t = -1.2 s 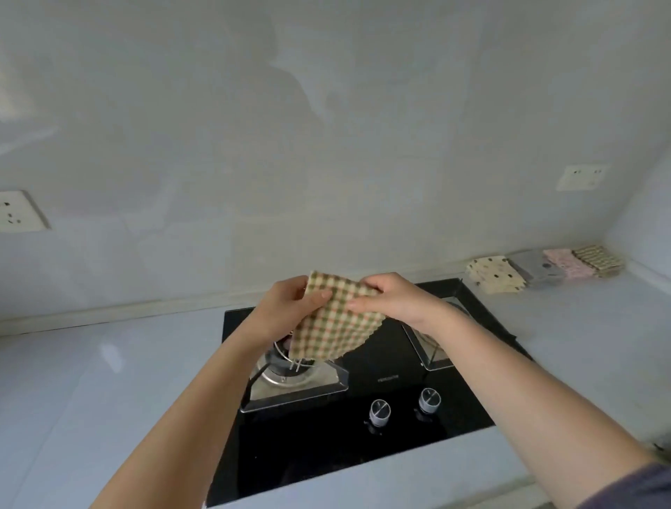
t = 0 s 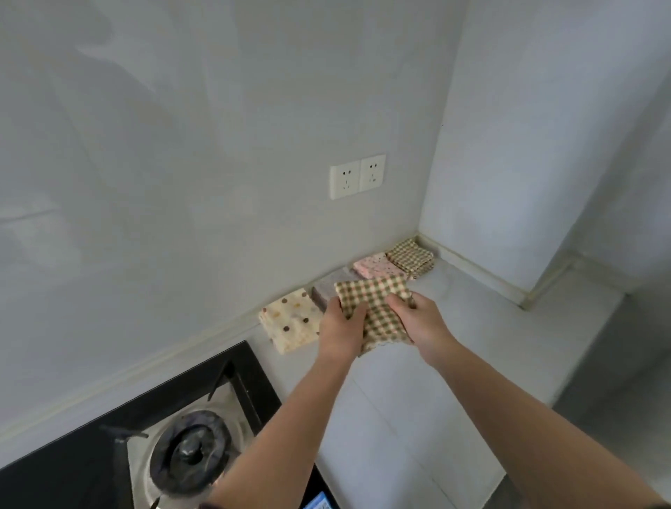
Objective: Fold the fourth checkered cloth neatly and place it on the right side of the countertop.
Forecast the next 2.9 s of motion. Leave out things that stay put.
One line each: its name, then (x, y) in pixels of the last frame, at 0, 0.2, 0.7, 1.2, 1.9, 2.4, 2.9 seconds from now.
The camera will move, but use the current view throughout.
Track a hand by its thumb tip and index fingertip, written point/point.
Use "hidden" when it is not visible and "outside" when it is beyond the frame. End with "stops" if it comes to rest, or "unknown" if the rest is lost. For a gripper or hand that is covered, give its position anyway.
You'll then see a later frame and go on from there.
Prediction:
brown checkered cloth: (375, 310) (409, 289) (426, 254) (409, 255) (399, 264) (404, 255) (404, 256)
cream polka-dot cloth: (291, 319) (291, 319) (291, 319) (291, 319) (303, 314) (312, 304) (320, 298)
left hand: (362, 300)/(356, 300) (397, 282)/(390, 283) (415, 255)/(408, 261) (390, 255)/(388, 257) (331, 286)/(307, 288) (326, 293)/(299, 290) (373, 273)/(353, 261)
right hand: (386, 296)/(384, 302) (416, 276)/(416, 282) (436, 244)/(437, 250) (411, 246)/(407, 236) (394, 263)/(391, 253) (384, 258)/(379, 247) (392, 262)/(380, 253)

